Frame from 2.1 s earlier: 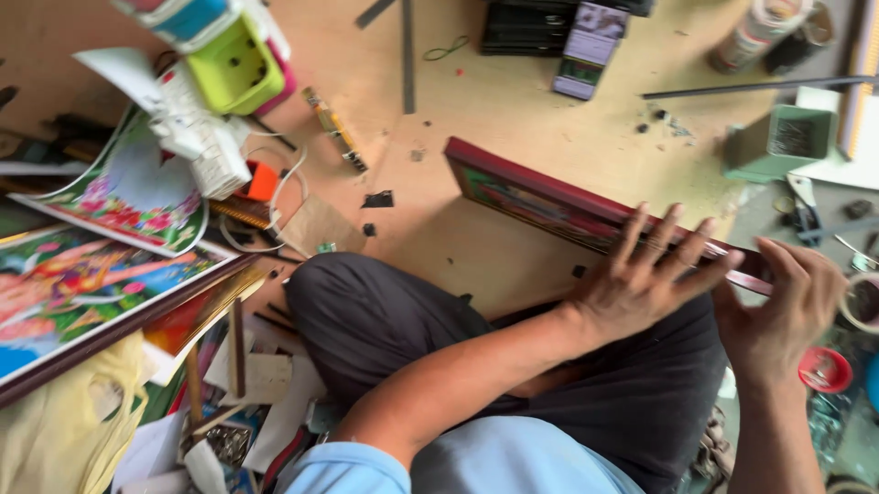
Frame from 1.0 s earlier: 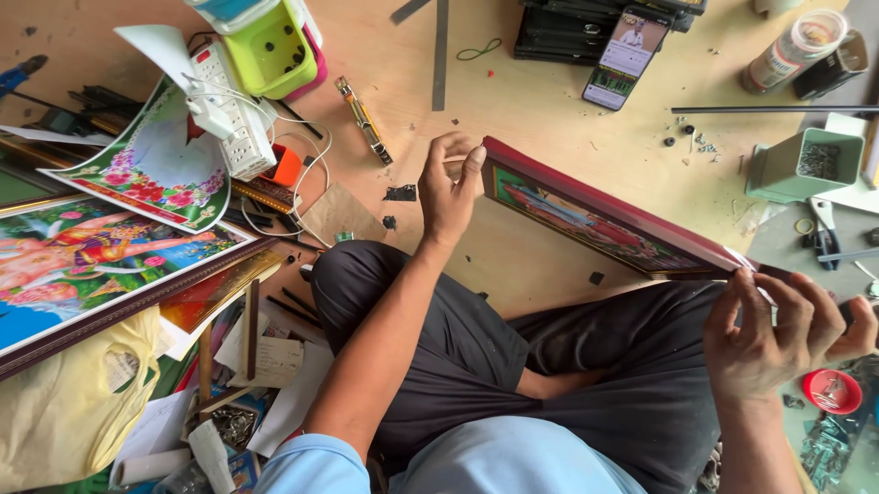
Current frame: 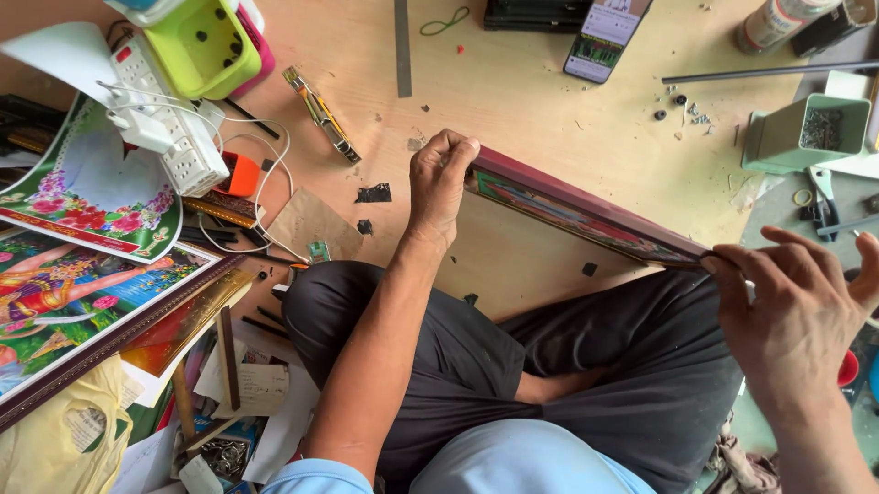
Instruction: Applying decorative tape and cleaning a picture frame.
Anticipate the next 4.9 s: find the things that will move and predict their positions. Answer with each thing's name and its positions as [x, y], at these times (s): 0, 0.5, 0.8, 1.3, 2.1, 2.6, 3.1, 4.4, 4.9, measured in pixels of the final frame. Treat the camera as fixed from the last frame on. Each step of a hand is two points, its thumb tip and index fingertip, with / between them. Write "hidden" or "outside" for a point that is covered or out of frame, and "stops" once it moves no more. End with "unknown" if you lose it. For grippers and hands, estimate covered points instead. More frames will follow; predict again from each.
roll of maroon tape: hidden hidden hidden [797, 289] [786, 288] [785, 288] [778, 287] [775, 286] [778, 274]
left hand: [475, 141]/[471, 162] [473, 138]/[467, 162] [473, 138]/[467, 162] [473, 141]/[467, 166] [476, 141]/[472, 163] [471, 136]/[477, 157] [466, 135]/[485, 122] [453, 135]/[486, 103] [453, 126]/[484, 145]
right hand: [721, 266]/[730, 266] [702, 256]/[715, 256] [668, 243]/[683, 237] [631, 226]/[634, 218] [573, 206]/[577, 195] [534, 188]/[534, 172] [505, 175]/[505, 159] [488, 160]/[477, 146] [478, 159]/[491, 145]

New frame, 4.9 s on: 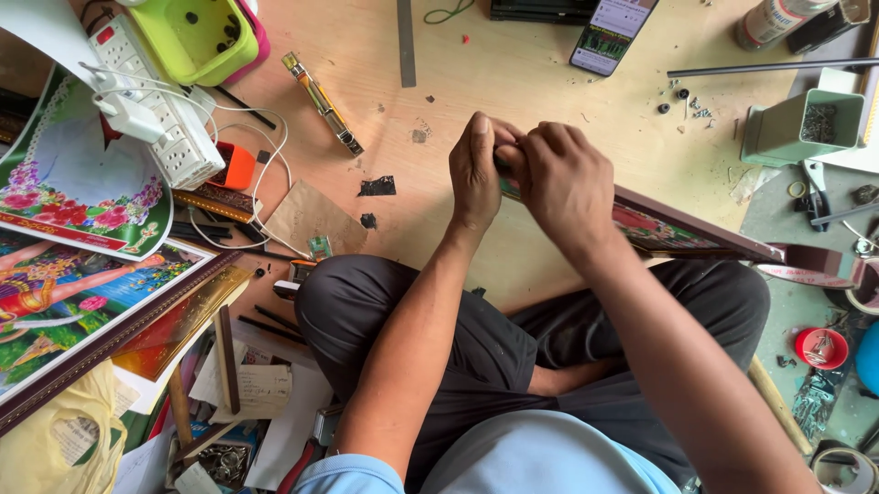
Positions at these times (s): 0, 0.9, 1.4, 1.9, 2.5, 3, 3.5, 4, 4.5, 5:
maroon picture frame with colorful print: [629, 213] [622, 213] [628, 216] [611, 215] [608, 215] [633, 220] [595, 225] [576, 224] [543, 229] [569, 237]
roll of maroon tape: [809, 265] [824, 275] [846, 279] [806, 269] [791, 266] [717, 120] [472, 132] [482, 137] [464, 154] [476, 160]
left hand: [479, 119]/[508, 140] [484, 121]/[511, 138] [483, 123]/[510, 142] [481, 128]/[486, 142] [676, 221]/[681, 210] [576, 169]/[558, 157] [469, 146]/[447, 146] [479, 153]/[453, 151] [461, 165]/[431, 157] [471, 170]/[441, 158]
right hand: [506, 153]/[518, 139] [663, 211]/[674, 189] [758, 267]/[781, 236] [875, 329]/outside [803, 278]/[819, 259] [729, 175]/[740, 156] [498, 178]/[536, 154] [723, 261]/[816, 191] [530, 283]/[600, 201] [497, 270]/[506, 215]

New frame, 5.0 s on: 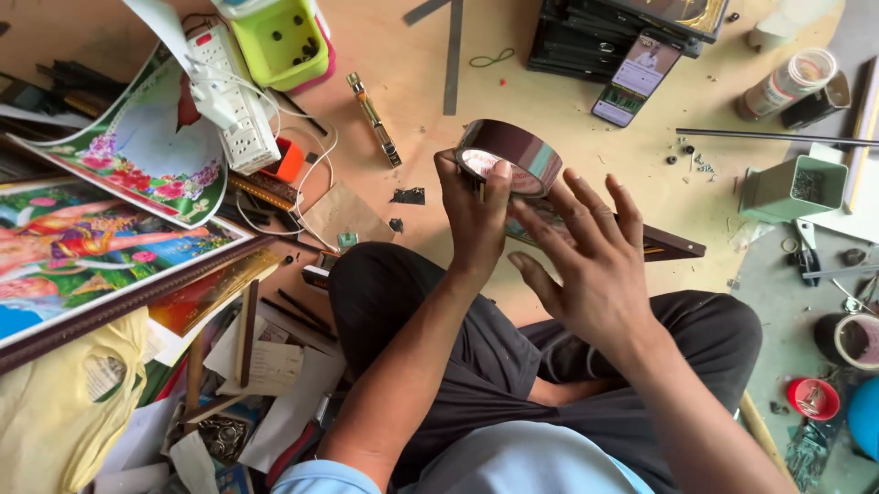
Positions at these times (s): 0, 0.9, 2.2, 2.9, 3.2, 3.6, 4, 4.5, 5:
maroon picture frame with colorful print: [584, 231] [563, 231] [551, 225] [601, 241] [625, 241] [644, 240] [644, 236] [634, 218] [612, 225]
roll of maroon tape: [508, 158] [650, 224] hidden [723, 240] [789, 260] [841, 297] [834, 296] [792, 278] [792, 280]
left hand: [504, 164]/[478, 154] [450, 171]/[483, 164] [464, 166]/[488, 153] [567, 213]/[564, 171] [587, 216]/[590, 180] [591, 219]/[602, 186] [589, 220]/[607, 194] [656, 254]/[676, 208] [728, 286]/[771, 255]
right hand: [520, 247]/[533, 198] [622, 219]/[615, 202] [610, 241]/[564, 208] [692, 241]/[686, 218] [758, 260]/[760, 240] [784, 283]/[792, 268] [780, 289]/[788, 273] [762, 268]/[779, 264] [755, 272]/[797, 266]

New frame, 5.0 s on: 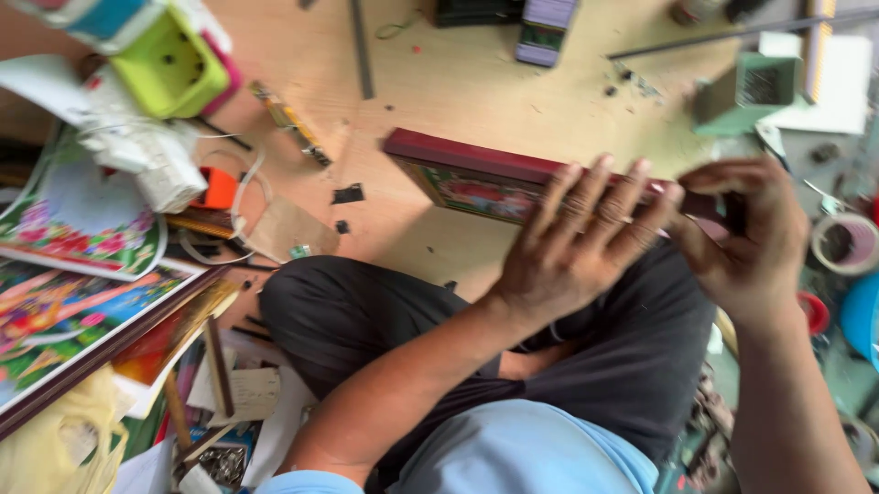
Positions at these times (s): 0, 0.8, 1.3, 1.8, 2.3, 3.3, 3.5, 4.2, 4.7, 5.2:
maroon picture frame with colorful print: [515, 185] [520, 197] [524, 199] [508, 198] [513, 200] [519, 201] [516, 198] [520, 203] [533, 207] [543, 193]
roll of maroon tape: [700, 209] [688, 224] [690, 230] [698, 231] [705, 232] [690, 225] [687, 226] [673, 232] [677, 229] [687, 206]
left hand: [642, 226]/[673, 187] [439, 186]/[398, 133] [410, 159]/[415, 167] [413, 148]/[406, 178] [409, 142]/[407, 174] [395, 143]/[424, 133] [390, 140]/[426, 118] [374, 153]/[387, 100] [376, 149]/[387, 96] [392, 121]/[420, 144]
right hand: [664, 208]/[704, 193] [648, 216]/[646, 208] [628, 223]/[632, 213] [593, 225]/[610, 205] [547, 207]/[543, 190] [494, 194]/[487, 176] [483, 190]/[470, 170] [424, 184]/[420, 170] [419, 178]/[417, 166] [434, 158]/[413, 119]

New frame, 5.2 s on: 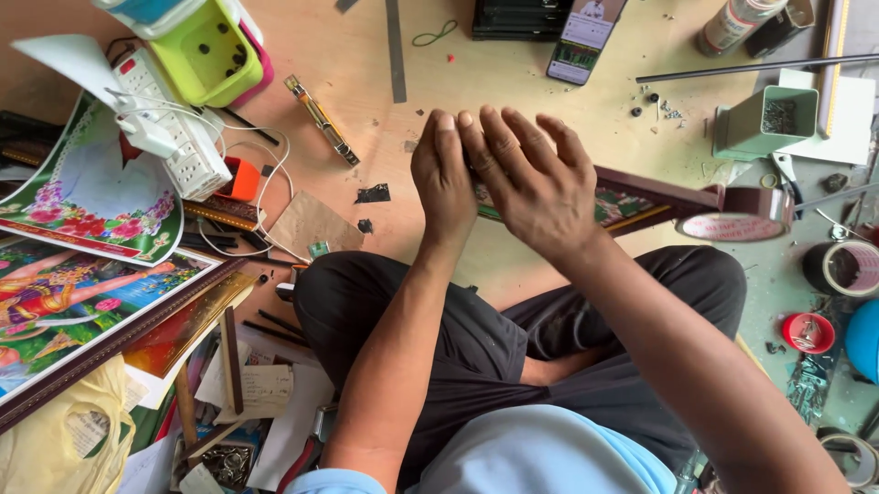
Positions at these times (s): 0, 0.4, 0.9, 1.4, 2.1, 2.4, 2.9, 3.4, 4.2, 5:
maroon picture frame with colorful print: [591, 196] [571, 175] [576, 186] [543, 182] [588, 228] [582, 234] [578, 225] [585, 225] [555, 222] [552, 219]
roll of maroon tape: [735, 215] [762, 195] [767, 190] [720, 205] [483, 151] [468, 161] [476, 157] [476, 154] [443, 137] [602, 225]
left hand: [443, 117]/[466, 142] [449, 94]/[476, 117] [453, 101]/[468, 130] [679, 195]/[678, 161] [432, 163]/[453, 152] [463, 163]/[445, 155] [473, 160]/[453, 146] [470, 161]/[452, 155] [491, 170]/[449, 156] [443, 176]/[457, 164]
right hand: [487, 155]/[471, 115] [601, 154]/[614, 125] [676, 200]/[717, 171] [715, 211]/[730, 191] [505, 168]/[524, 161] [484, 196]/[514, 169] [761, 283]/[787, 254] [514, 250]/[540, 202] [444, 140]/[436, 98] [592, 219]/[563, 197]

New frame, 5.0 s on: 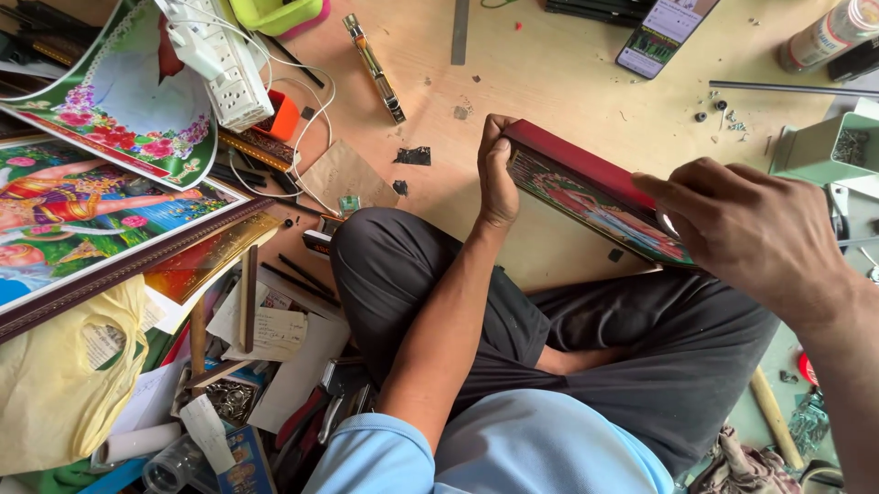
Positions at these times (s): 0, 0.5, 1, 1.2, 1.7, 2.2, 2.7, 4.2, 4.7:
maroon picture frame with colorful print: [611, 206] [616, 207] [612, 206] [616, 205] [634, 214] [644, 223] [633, 211] [639, 196] [639, 199]
roll of maroon tape: [683, 217] hidden hidden hidden hidden [878, 301] [833, 304] [821, 283] [832, 283]
left hand: [504, 143]/[520, 133] [514, 134]/[522, 133] [546, 138]/[516, 106] [512, 117]/[525, 104] [576, 176]/[587, 137] [583, 185]/[587, 143] [563, 169]/[601, 158] [744, 279]/[802, 260] [740, 279]/[799, 253]
right hand: [671, 209]/[645, 181] [654, 224]/[604, 177] [656, 225]/[638, 193] [659, 221]/[619, 181] [655, 210]/[608, 173] [825, 287]/[831, 272] [782, 292]/[791, 280] [768, 275]/[827, 258] [778, 267]/[821, 269]

